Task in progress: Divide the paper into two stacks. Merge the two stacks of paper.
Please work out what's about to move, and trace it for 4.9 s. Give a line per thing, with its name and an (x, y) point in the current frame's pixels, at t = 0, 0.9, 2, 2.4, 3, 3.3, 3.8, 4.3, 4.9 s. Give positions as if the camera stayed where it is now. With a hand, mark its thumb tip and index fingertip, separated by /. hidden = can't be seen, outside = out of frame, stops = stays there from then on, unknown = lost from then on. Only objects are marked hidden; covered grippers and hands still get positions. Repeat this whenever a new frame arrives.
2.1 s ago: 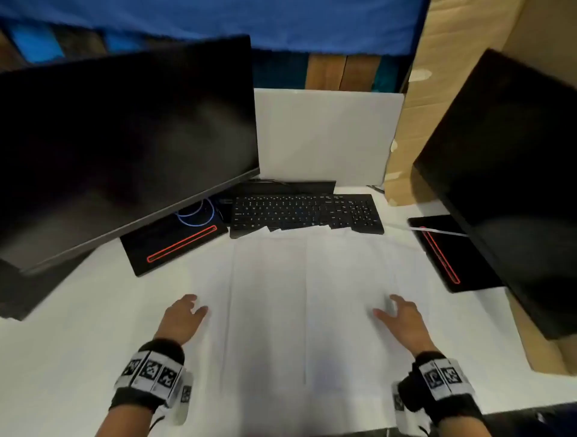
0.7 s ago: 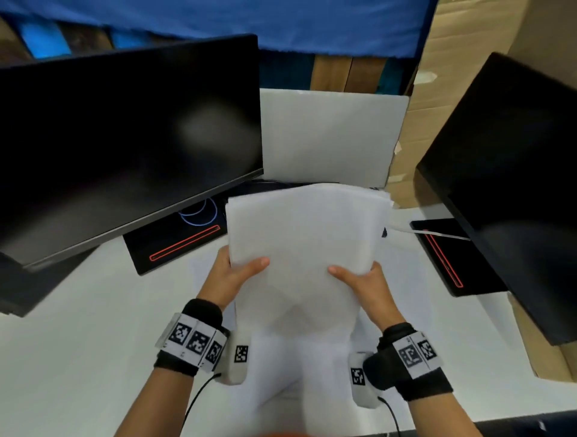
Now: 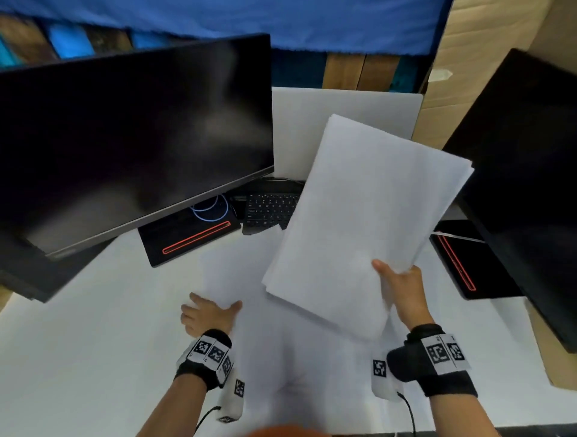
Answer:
stack of white paper: (365, 225) (384, 255) (350, 252) (307, 251) (243, 246) (223, 238) (238, 221) (359, 196) (348, 220)
white paper sheets: (243, 288) (265, 212) hidden hidden hidden hidden hidden hidden hidden
white paper sheets: hidden hidden (505, 351) (505, 351) (403, 352) (438, 330) (505, 231) hidden hidden
left hand: (241, 301)/(192, 292) (211, 221)/(207, 218) (315, 239)/(316, 219) (280, 276)/(277, 273) (230, 281)/(225, 278) (213, 273)/(208, 269) (226, 256)/(221, 248) (290, 230)/(299, 242) (312, 242)/(292, 208)
right hand: (373, 260)/(379, 257) (414, 272)/(416, 269) (378, 249)/(389, 241) (388, 289)/(399, 282) (403, 317)/(407, 310) (437, 281)/(440, 278) (518, 218)/(513, 220) (421, 214)/(427, 197) (390, 238)/(399, 222)

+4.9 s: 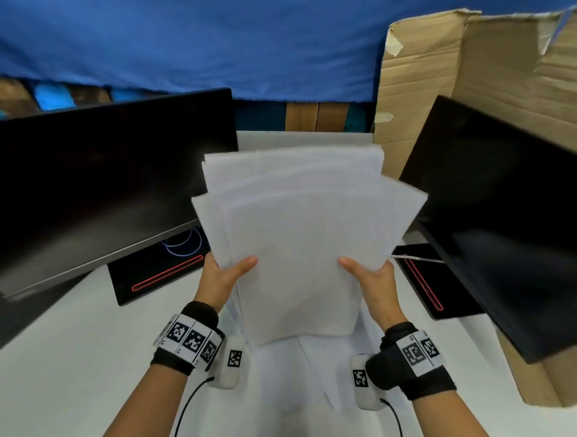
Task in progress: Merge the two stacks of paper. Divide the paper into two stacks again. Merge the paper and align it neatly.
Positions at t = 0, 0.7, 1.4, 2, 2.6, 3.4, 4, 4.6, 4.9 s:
stack of white paper: (302, 243) (297, 282) (390, 240) (402, 244) (416, 244) (304, 218) (302, 211) (305, 274) (302, 215)
white paper sheets: (284, 369) (284, 369) (286, 309) (302, 311) (307, 291) hidden hidden hidden hidden
left hand: (261, 264)/(249, 235) (269, 295)/(262, 280) (282, 330)/(236, 299) (269, 304)/(262, 297) (261, 289)/(265, 286) (235, 239)/(230, 227) (264, 254)/(244, 230) (274, 279)/(266, 244) (262, 235)/(252, 218)
right hand: (343, 259)/(350, 244) (323, 297)/(327, 288) (406, 266)/(409, 257) (414, 271)/(418, 263) (432, 273)/(437, 265) (375, 248)/(370, 241) (344, 249)/(355, 235) (340, 255)/(349, 241) (348, 219)/(350, 212)

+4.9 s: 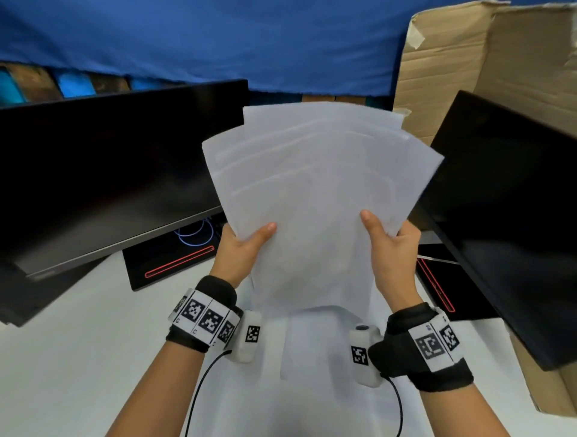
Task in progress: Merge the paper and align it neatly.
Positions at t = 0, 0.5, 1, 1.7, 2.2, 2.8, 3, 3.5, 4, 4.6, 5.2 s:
stack of white paper: (316, 207) (307, 260) (284, 262) (267, 260) (224, 259) (212, 251) (228, 251) (297, 237) (303, 266) stops
white paper sheets: (320, 347) (320, 347) (320, 347) (320, 347) (332, 305) (361, 305) (384, 260) hidden hidden hidden hidden
left hand: (275, 226)/(265, 208) (271, 274)/(269, 245) (256, 249)/(252, 235) (238, 284)/(237, 276) (205, 287)/(204, 281) (194, 276)/(189, 269) (210, 272)/(204, 262) (234, 243)/(255, 242) (278, 267)/(265, 239) (254, 218)/(259, 210) (268, 240)/(259, 213)
right hand: (361, 212)/(364, 205) (328, 265)/(337, 243) (313, 247)/(319, 234) (337, 295)/(350, 277) (347, 326)/(387, 314) (405, 299)/(410, 288) (429, 263)/(437, 248) (338, 268)/(345, 254) (331, 261)/(340, 242) (361, 205)/(345, 213) (342, 233)/(341, 223)

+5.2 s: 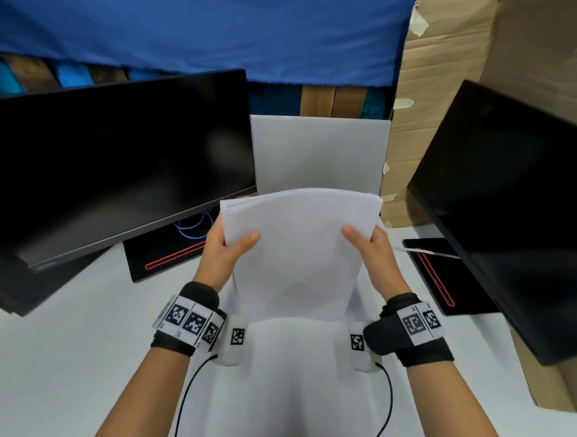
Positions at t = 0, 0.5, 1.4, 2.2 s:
stack of white paper: (298, 254) (298, 263) (299, 257) (253, 319)
left hand: (263, 232)/(255, 204) (262, 257)/(260, 243) (268, 278)/(265, 269) (207, 329)/(203, 313)
right hand: (339, 225)/(339, 215) (330, 249)/(340, 241) (318, 283)/(322, 277) (291, 334)/(294, 319)

